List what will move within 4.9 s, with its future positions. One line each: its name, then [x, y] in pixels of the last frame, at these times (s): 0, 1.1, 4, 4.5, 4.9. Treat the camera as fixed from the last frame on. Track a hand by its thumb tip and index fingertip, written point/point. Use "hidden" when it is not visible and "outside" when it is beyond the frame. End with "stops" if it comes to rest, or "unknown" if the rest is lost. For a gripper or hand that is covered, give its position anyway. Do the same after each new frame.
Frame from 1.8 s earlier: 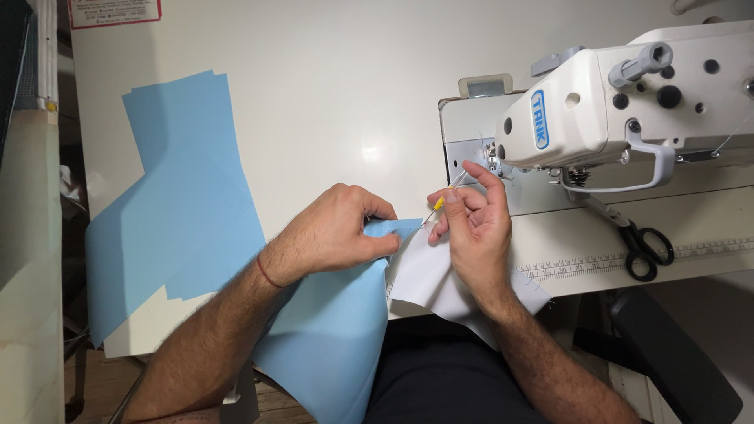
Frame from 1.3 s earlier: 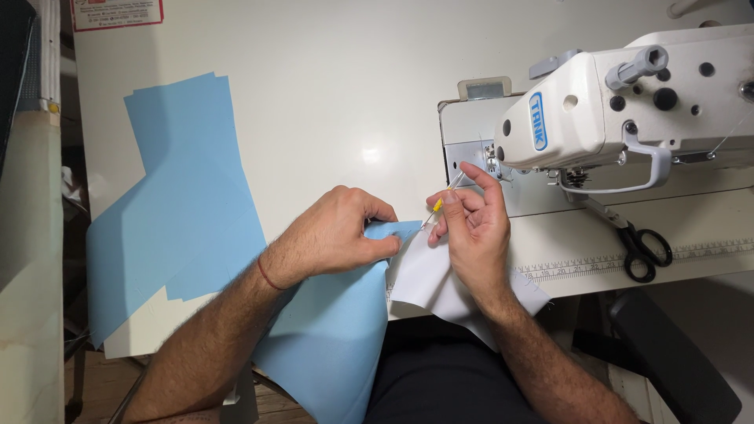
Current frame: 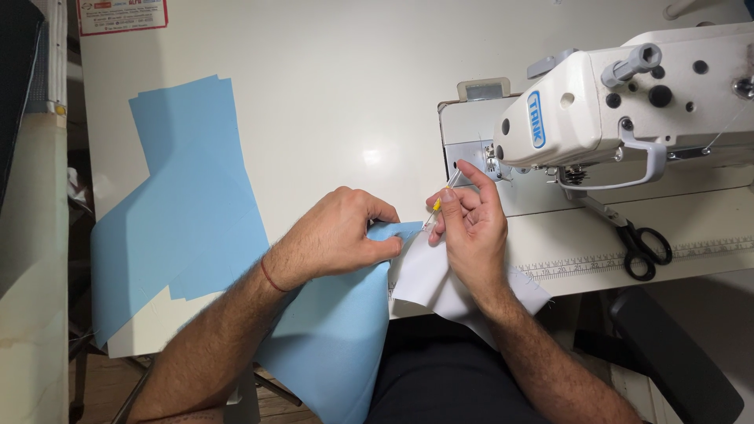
yellow seam ripper: [437, 206] [441, 200] [220, 144] stops
large light blue fabric panel: [332, 332] [323, 320] hidden outside outside
white and black fabric piece: [442, 283] [440, 281] [467, 291] [491, 309] [514, 326]
left hand: [404, 238]/[402, 227] [382, 222]/[368, 228] unknown
right hand: [446, 192]/[460, 164] [456, 192]/[472, 168] [455, 263]/[439, 215] unknown

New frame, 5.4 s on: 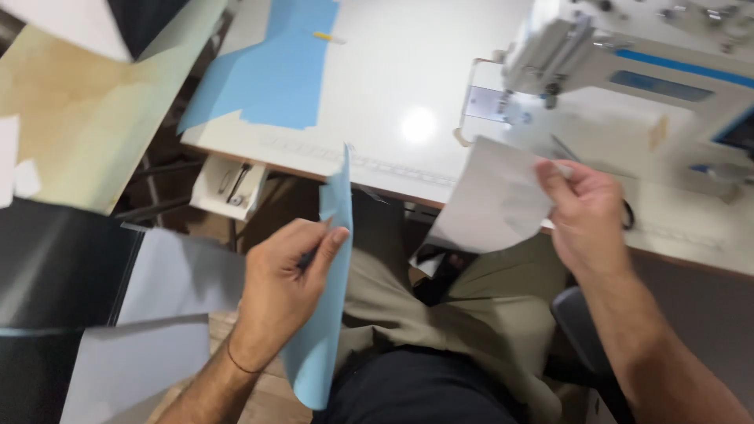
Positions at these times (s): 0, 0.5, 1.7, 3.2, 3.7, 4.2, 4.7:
large light blue fabric panel: [330, 283] [364, 209] [408, 249] [462, 216] [450, 216] [431, 223] [435, 223]
white and black fabric piece: [489, 203] [607, 327] [463, 236] [497, 204] [484, 205] [467, 209] [468, 209]
left hand: [344, 236]/[345, 245] [369, 175]/[372, 129] [401, 204]/[394, 159] [441, 92]/[441, 94] [378, 98]/[375, 78] [423, 106]/[423, 111] [335, 129]/[308, 77]
right hand: [546, 165]/[539, 169] outside [441, 189]/[508, 192] [482, 157]/[528, 172] [468, 156]/[514, 169] [453, 156]/[498, 169] [455, 159]/[500, 166]

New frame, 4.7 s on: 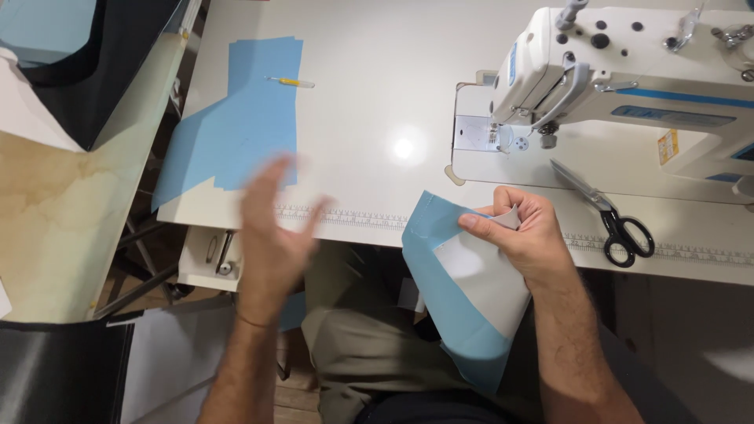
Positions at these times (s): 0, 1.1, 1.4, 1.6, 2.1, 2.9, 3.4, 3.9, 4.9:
large light blue fabric panel: [450, 294] [462, 282] [448, 272] [456, 270] [455, 265] [453, 266] [454, 269] [457, 266] [453, 256]
white and black fabric piece: [485, 277] [505, 260] [498, 247] [498, 245] [497, 241] [497, 243] [497, 244] [497, 242] [499, 236]
left hand: [327, 205]/[289, 160] [236, 204]/[230, 192] [400, 231]/[388, 203] [415, 236]/[406, 220] [406, 222]/[400, 204] [400, 221]/[394, 207] [278, 192]/[278, 203] [417, 194]/[419, 184] [395, 246]/[380, 253]
right hand: [464, 219]/[516, 225] [487, 200]/[534, 212] [483, 181]/[504, 191] [484, 178]/[508, 191] [483, 176]/[508, 190] [483, 177]/[505, 190] [482, 178]/[505, 192] [483, 183]/[502, 195] [486, 168]/[506, 175]

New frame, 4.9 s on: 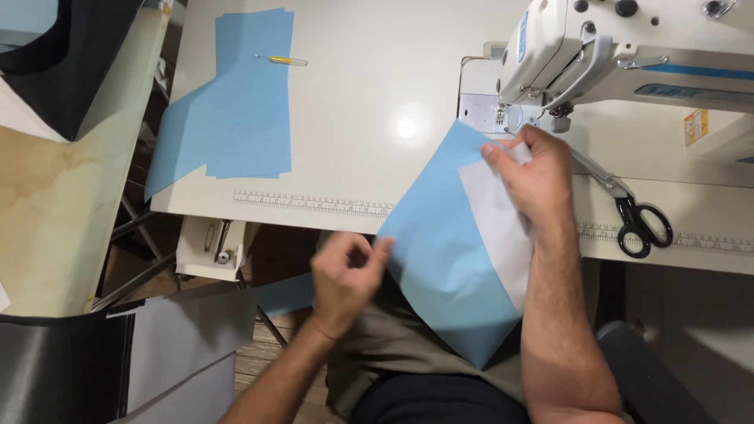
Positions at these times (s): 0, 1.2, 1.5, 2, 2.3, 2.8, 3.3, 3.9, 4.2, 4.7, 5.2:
large light blue fabric panel: [450, 247] [442, 210] [449, 208] [447, 207] [447, 206] [451, 208] [458, 204] [457, 203] [463, 204] [449, 209] [448, 212]
white and black fabric piece: [500, 224] [477, 264] [480, 264] [477, 261] [477, 261] [480, 264] [482, 259] [485, 259] [491, 260] [483, 262] [481, 262]
left hand: [389, 240]/[372, 247] [345, 196]/[341, 186] [301, 171]/[301, 172] [338, 198]/[336, 190] [327, 183]/[327, 196] [162, 230]/[102, 198] [398, 178]/[395, 174] [188, 168]/[189, 147] [180, 242]/[182, 254] [352, 289]/[340, 280] [263, 381]/[255, 380]
right hand: [486, 151]/[508, 159] [469, 223]/[507, 248] [473, 220]/[510, 249] [478, 220]/[514, 251] [478, 219]/[513, 249] [481, 221]/[517, 252] [477, 215]/[512, 246] [483, 215]/[519, 246] [490, 217]/[526, 248] [483, 220]/[520, 249] [477, 218]/[513, 246]

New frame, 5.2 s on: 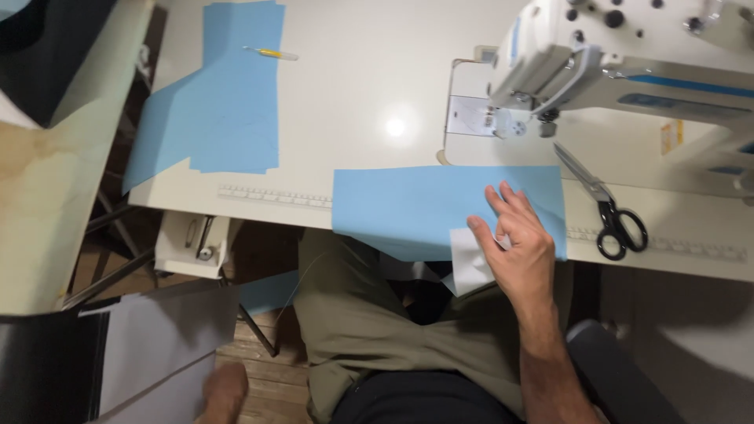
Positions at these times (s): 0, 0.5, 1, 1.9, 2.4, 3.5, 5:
large light blue fabric panel: [438, 212] [437, 203] [393, 180] [367, 148] [365, 133] stops
white and black fabric piece: [470, 263] [459, 248] [559, 221] [456, 302] [455, 298] hidden [488, 310]
black-handled scissors: [606, 206] [606, 206] [606, 206] [606, 206] [606, 206] [606, 206] [470, 146]
left hand: [245, 381]/[237, 380] [416, 255]/[421, 216] [381, 133]/[393, 100] [416, 93]/[420, 61] [447, 74]/[440, 74] [453, 97]/[450, 64] [454, 74]/[451, 59]
right hand: [467, 219]/[502, 248] [471, 201]/[480, 213] [652, 180]/[644, 194] [430, 239]/[443, 198] [429, 236]/[434, 198] unknown

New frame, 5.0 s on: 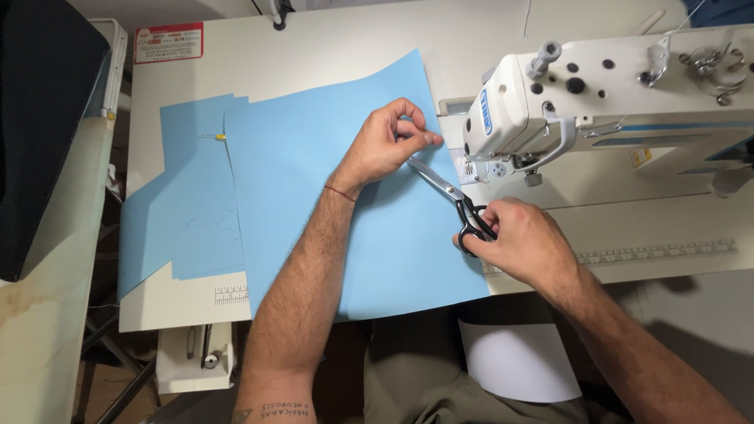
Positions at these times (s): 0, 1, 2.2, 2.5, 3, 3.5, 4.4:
large light blue fabric panel: [359, 206] [344, 211] [335, 217] [331, 215] [332, 219] [360, 220] [360, 220]
black-handled scissors: [462, 204] [428, 277] [430, 218] [419, 219] [418, 218] [618, 268] [683, 241]
left hand: [433, 143]/[426, 129] [355, 170]/[374, 155] [326, 194]/[349, 167] [331, 189]/[340, 190] [340, 192]/[343, 198] [244, 109]/[248, 92] [276, 352]/[257, 326]
right hand: [468, 242]/[491, 236] [440, 319]/[453, 297] [460, 214]/[455, 256] [444, 211]/[442, 252] [434, 222]/[443, 254] [632, 306]/[646, 300] [562, 380]/[532, 369]

